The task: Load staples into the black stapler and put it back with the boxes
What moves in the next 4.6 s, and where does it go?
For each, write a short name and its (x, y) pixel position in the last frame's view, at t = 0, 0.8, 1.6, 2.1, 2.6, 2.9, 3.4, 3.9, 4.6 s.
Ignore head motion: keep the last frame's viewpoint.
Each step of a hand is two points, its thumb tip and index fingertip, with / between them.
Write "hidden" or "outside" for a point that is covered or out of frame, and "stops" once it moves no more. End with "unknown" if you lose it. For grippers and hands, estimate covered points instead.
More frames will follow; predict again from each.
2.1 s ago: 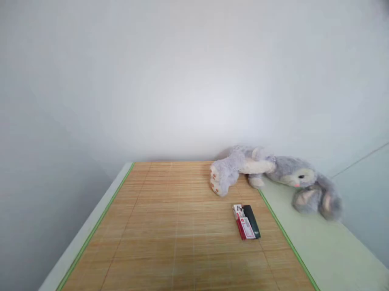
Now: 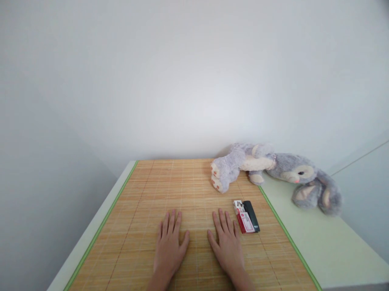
black stapler: (252, 216) (252, 216) (252, 216) (252, 216) (252, 216) (233, 216) (215, 218) (221, 218) (221, 218)
small white box with stapler picture: (239, 205) (239, 205) (239, 205) (239, 205) (239, 205) (223, 204) (193, 199) stops
red-bordered white staple box: (247, 221) (247, 221) (247, 221) (247, 221) (247, 221) (226, 221) (197, 221) (181, 208) (181, 197)

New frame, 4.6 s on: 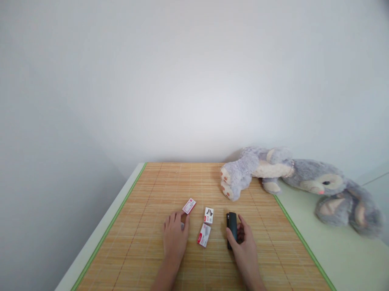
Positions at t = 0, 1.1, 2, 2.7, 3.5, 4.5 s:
black stapler: (232, 230) (210, 225) (221, 225) stops
white and gray staple box with red logo: (204, 235) (212, 260) (212, 252) (211, 250) (205, 249) (214, 249)
left hand: (187, 218)/(187, 215) (210, 256)/(206, 231) (212, 265)/(212, 251) (205, 266)/(202, 237) (200, 260)/(201, 245) (204, 259)/(206, 245)
right hand: (230, 229)/(239, 216) (218, 226)/(213, 217) (224, 248)/(222, 257) (216, 240)/(214, 229) (206, 241)/(204, 242) (227, 259)/(221, 247)

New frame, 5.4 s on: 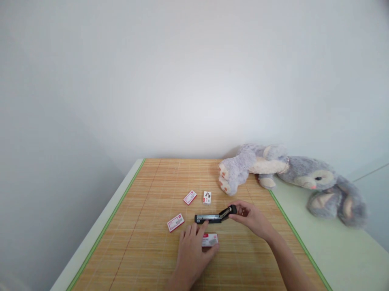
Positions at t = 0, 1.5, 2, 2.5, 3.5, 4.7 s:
black stapler: (216, 217) (216, 215) (221, 215) (216, 203) (203, 215) (166, 211)
white and gray staple box with red logo: (209, 240) (183, 228) (189, 216) (191, 220) (192, 220) (158, 217)
small white box with stapler picture: (207, 197) (207, 197) (207, 197) (206, 197) (194, 203) (161, 200)
red-bordered white staple box: (190, 197) (190, 197) (190, 197) (190, 200) (186, 201) (155, 200)
red-bordered white staple box: (176, 222) (179, 221) hidden hidden (186, 214) (151, 213)
left hand: (215, 245)/(209, 222) (185, 230)/(182, 210) (191, 218)/(192, 201) (192, 220)/(191, 205) (189, 213)/(189, 206) (157, 210)/(156, 205)
right hand: (231, 216)/(230, 210) (213, 219)/(214, 214) (220, 218)/(220, 212) (212, 195)/(211, 187) (205, 212)/(206, 204) (168, 229)/(169, 211)

